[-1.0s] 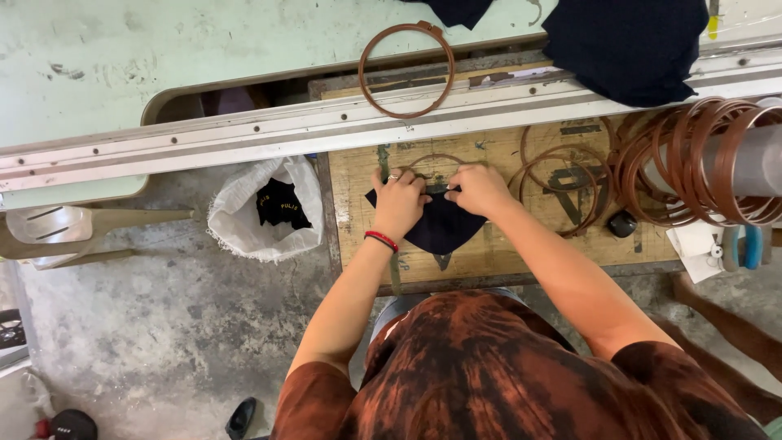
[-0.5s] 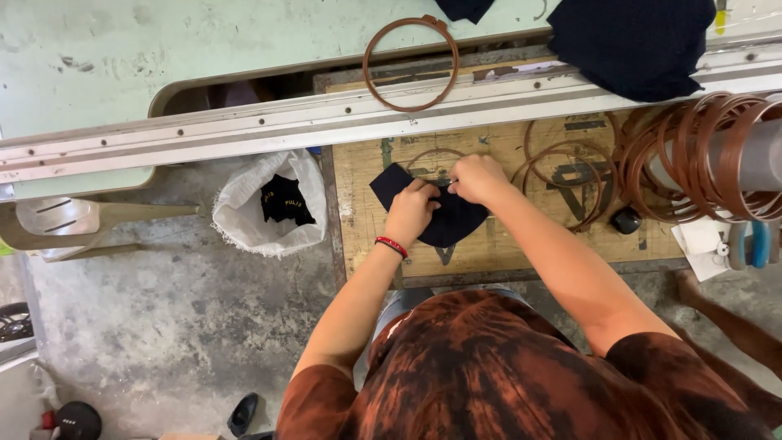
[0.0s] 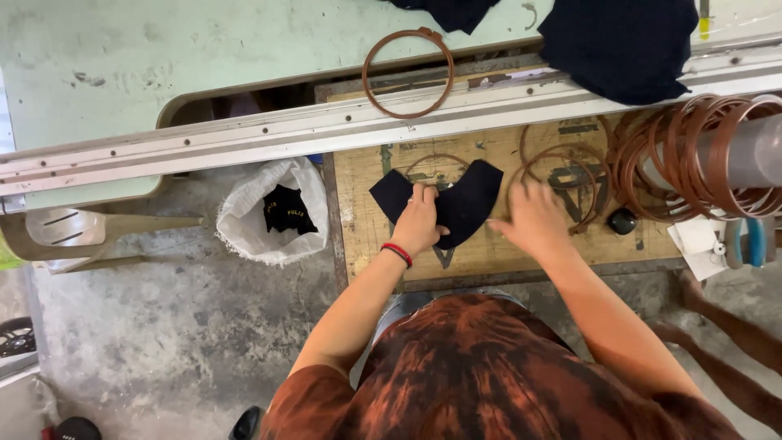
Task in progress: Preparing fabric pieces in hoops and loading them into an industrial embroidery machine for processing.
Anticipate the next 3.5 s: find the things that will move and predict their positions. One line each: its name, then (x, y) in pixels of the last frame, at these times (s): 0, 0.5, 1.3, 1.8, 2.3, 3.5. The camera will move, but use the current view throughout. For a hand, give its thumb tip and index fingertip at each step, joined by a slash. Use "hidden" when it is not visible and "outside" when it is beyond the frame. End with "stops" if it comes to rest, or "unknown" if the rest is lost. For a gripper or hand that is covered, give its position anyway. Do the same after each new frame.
brown inner embroidery hoop ring: (551, 192) (561, 181) (441, 197) (435, 195) (437, 195) (437, 215)
left hand: (448, 236)/(435, 200) (410, 224)/(406, 205) (430, 237)/(400, 192) (430, 237)/(396, 193) (430, 235)/(399, 192) (426, 257)/(442, 240)
right hand: (494, 225)/(512, 194) (535, 215)/(540, 212) (461, 241)/(477, 184) (453, 235)/(475, 183) (458, 232)/(478, 181) (461, 238)/(452, 238)

